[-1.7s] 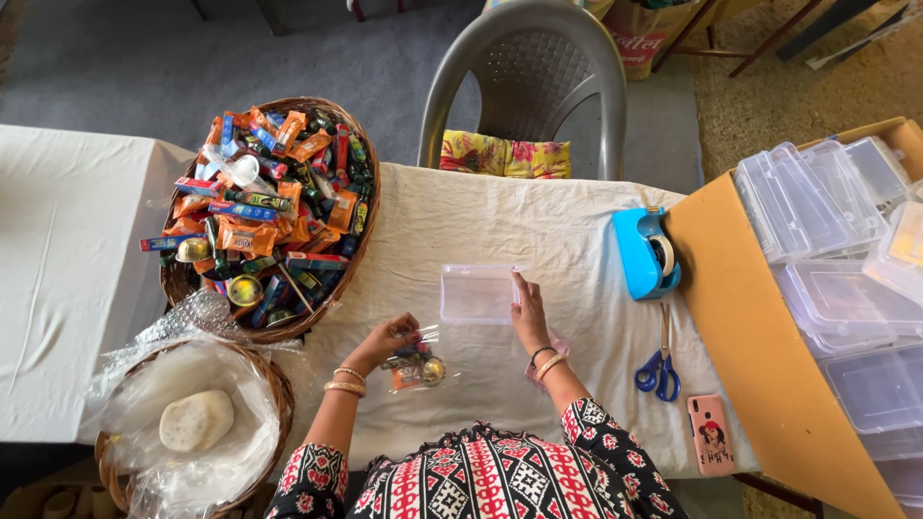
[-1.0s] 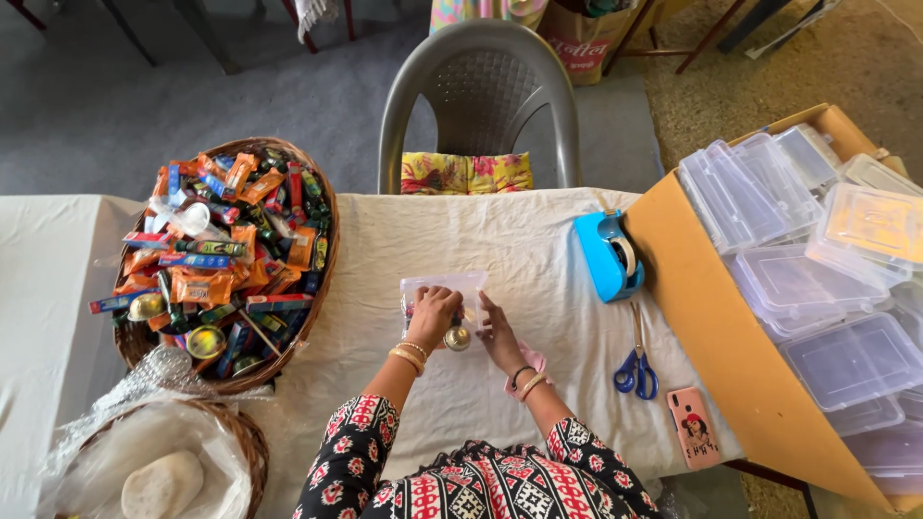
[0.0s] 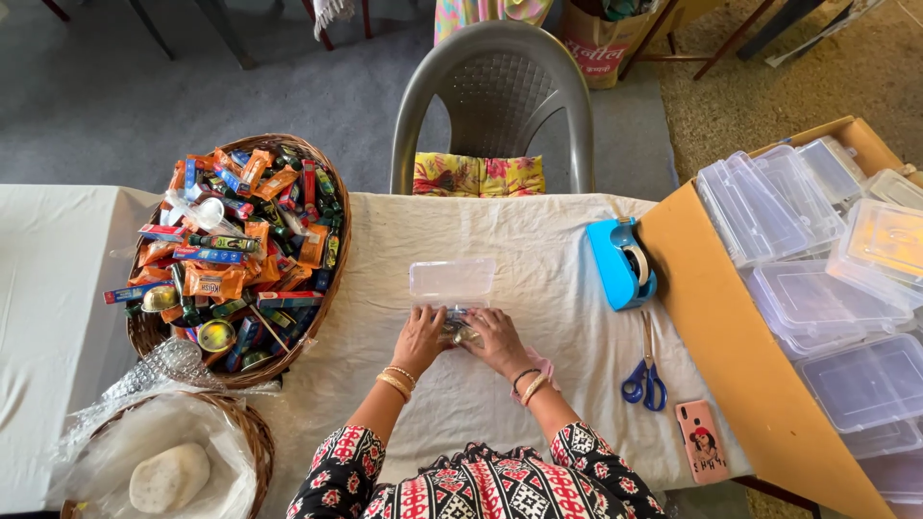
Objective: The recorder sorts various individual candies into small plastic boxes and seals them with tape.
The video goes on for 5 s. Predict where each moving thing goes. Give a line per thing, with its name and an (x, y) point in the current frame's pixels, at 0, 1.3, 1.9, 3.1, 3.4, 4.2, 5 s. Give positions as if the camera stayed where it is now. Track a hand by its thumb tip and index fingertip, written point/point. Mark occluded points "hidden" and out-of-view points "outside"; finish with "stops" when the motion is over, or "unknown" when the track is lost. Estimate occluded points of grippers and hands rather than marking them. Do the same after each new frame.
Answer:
clear plastic box with hinged lid: (453, 306) (453, 308) (453, 313) (445, 332) (445, 333) (437, 332) (397, 308)
bunch of small packets with a gold ball: (454, 326) (457, 328) (455, 332) (445, 333) (445, 335) (438, 333) (398, 309)
left hand: (453, 344)/(442, 305) (426, 332)/(443, 304) (432, 327)/(430, 300) (435, 366)/(447, 327) (428, 361)/(444, 332) (430, 362)/(402, 328) (391, 458)/(382, 424)
right hand: (465, 340)/(463, 315) (484, 331)/(476, 321) (488, 330)/(487, 317) (474, 361)/(472, 333) (476, 360)/(472, 333) (475, 341)/(483, 326) (456, 318)/(456, 303)

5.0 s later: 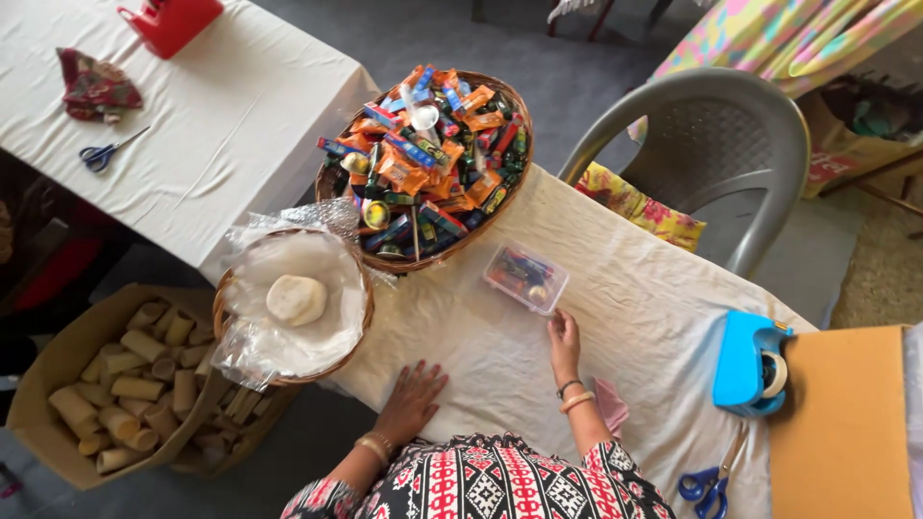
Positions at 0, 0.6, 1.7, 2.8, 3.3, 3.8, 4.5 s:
round wicker basket with plastic bags and a white stone: (294, 304) (294, 304) (294, 304) (321, 323) (318, 329) (324, 328) (326, 319)
bubble wrap sheet: (325, 219) (325, 219) (325, 219) (341, 233) (330, 238) (344, 239) (352, 232)
left hand: (438, 405)/(445, 372) (324, 396)/(319, 399) (415, 312)/(407, 305) (285, 243)/(282, 231) (290, 242)/(288, 234) (271, 231)/(269, 221) (275, 354)/(277, 348)
right hand: (549, 322)/(556, 309) (547, 360)/(551, 344) (481, 248)/(443, 245) (386, 303)/(387, 277) (389, 312)/(386, 286) (392, 312)/(392, 285) (380, 257)/(380, 251)

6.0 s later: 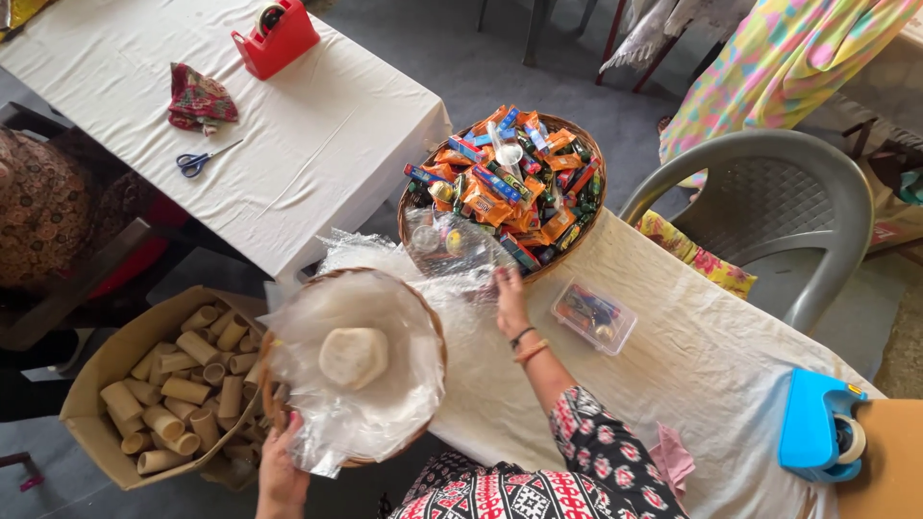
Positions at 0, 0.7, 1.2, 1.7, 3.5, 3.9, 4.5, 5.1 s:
round wicker basket with plastic bags and a white stone: (353, 366) (363, 322) (366, 321) (359, 326) stops
bubble wrap sheet: (459, 252) (601, 349) (624, 416) (618, 463) (624, 466) (712, 444) (711, 394) (697, 464)
bubble wrap sheet: hidden hidden hidden hidden (626, 501) outside outside (635, 429)
left hand: (294, 418)/(298, 409) (311, 364)/(311, 355) (316, 360)/(292, 355) (453, 247)/(456, 236) unknown
right hand: (497, 269)/(494, 269) (673, 368)/(662, 362) (688, 428)/(673, 425) (680, 472)/(673, 467) (702, 472)/(702, 461) (790, 441)/(782, 424) (755, 432)/(743, 426) (631, 436)/(650, 403)

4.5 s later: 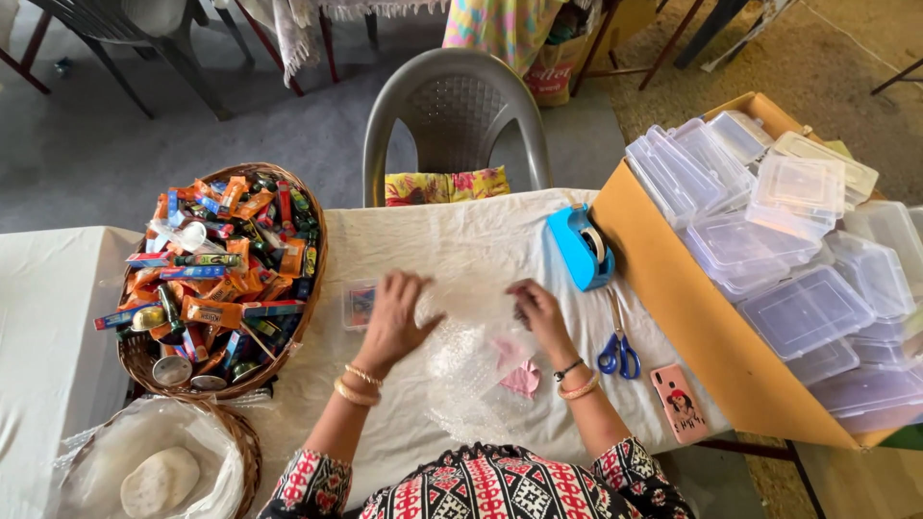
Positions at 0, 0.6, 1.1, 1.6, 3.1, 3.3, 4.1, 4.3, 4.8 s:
round wicker basket with plastic bags and a white stone: (162, 469) (162, 469) (162, 469) (190, 477) (192, 484) (186, 486) (146, 491) stops
bubble wrap sheet: (469, 293) (507, 345) (507, 345) (507, 345) (507, 345) (507, 345) (507, 345) (503, 352) (517, 362)
bubble wrap sheet: (473, 386) (404, 376) (244, 370) (203, 397) hidden hidden hidden hidden hidden
left hand: (443, 317)/(430, 280) (394, 391)/(389, 390) outside outside outside outside (333, 488)/(335, 483) (408, 405)/(405, 401) (488, 324)/(481, 317)
right hand: (517, 293)/(509, 295) (454, 365)/(452, 329) (330, 341)/(324, 314) (289, 363)/(284, 348) (337, 438)/(327, 435) (420, 393)/(412, 388) (553, 313)/(568, 298) (540, 320)/(545, 310) (508, 320)/(505, 319)

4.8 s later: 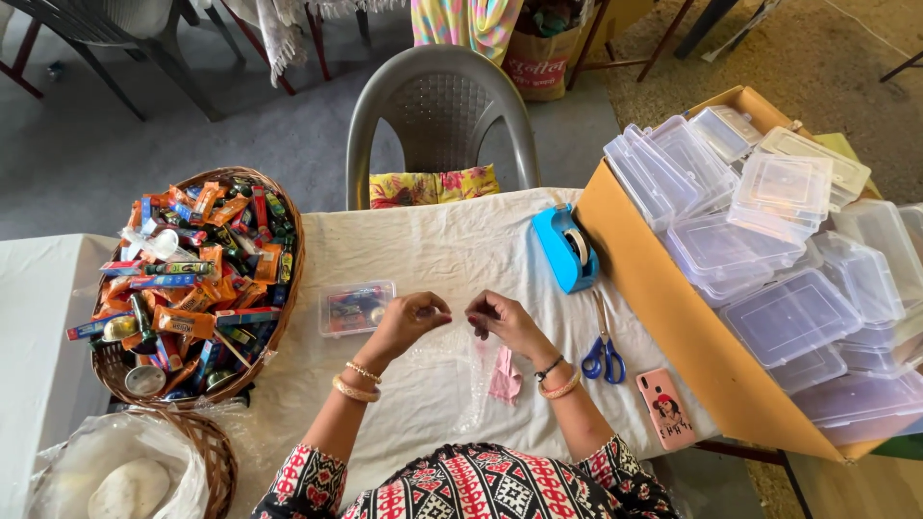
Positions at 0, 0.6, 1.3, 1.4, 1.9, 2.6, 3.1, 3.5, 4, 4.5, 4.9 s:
clear plastic box with hinged lid: (356, 308) (356, 308) (356, 308) (356, 308) (356, 308) (356, 308) (356, 308) (356, 308) (349, 310) (327, 303) (415, 374)
bunch of small packets with a gold ball: (356, 308) (356, 308) (356, 308) (356, 308) (356, 308) (356, 308) (356, 308) (356, 308) (351, 311) (327, 303) (415, 374)
bubble wrap sheet: (469, 360) (453, 370) (426, 379) (423, 384) (425, 377) (424, 345) (421, 331) (425, 345) (432, 349) (470, 314) (467, 310)
small pink cloth: (503, 375) (503, 375) (503, 375) (489, 374) (534, 327) stops
left hand: (449, 321)/(444, 315) (430, 320)/(420, 319) (373, 341)/(371, 333) (371, 337)/(370, 330) (361, 338)/(337, 323) (369, 353)/(359, 354) (414, 371)/(405, 332) (358, 350)/(353, 334) (347, 325)/(329, 288) (326, 323)/(297, 314) (411, 382)/(396, 350)
right hand: (469, 317)/(468, 316) (449, 320)/(456, 327) (472, 346)/(476, 331) (485, 363)/(484, 343) (474, 329)/(479, 304) (457, 292)/(457, 284) (431, 349)/(437, 310) (474, 314)/(485, 289) (473, 298)/(482, 287) (502, 258)/(509, 250) (459, 348)/(453, 325)

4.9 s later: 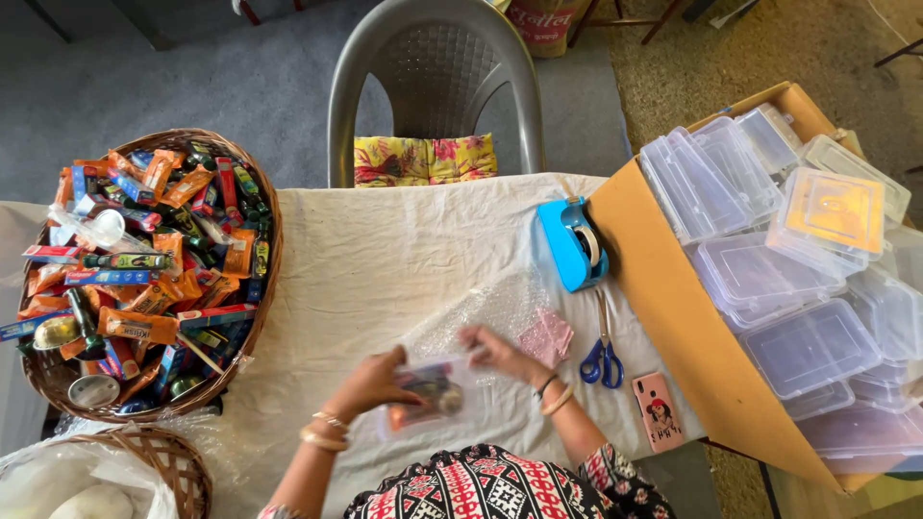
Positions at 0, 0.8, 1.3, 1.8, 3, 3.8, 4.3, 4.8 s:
clear plastic box with hinged lid: (427, 395) (508, 355) (421, 332) (418, 341) (422, 331) stops
bunch of small packets with a gold ball: (427, 395) (508, 355) (421, 333) (418, 343) (422, 332) stops
bubble wrap sheet: (483, 324) (442, 351) (407, 366) (407, 369) (422, 311) (421, 313) (418, 316) (413, 314)
left hand: (421, 400)/(403, 362) (387, 328)/(386, 333) (356, 400)/(359, 402) (371, 396)/(372, 397) (395, 337)/(374, 329) (389, 318)/(377, 310) (412, 342)/(426, 318) (413, 345)/(425, 320)
right hand: (471, 363)/(463, 335) (532, 356)/(532, 344) (442, 320)/(439, 310) (435, 323)/(434, 311) (451, 322)/(461, 317) (452, 318)/(460, 309) (445, 299)/(447, 291) (426, 289)/(426, 279)

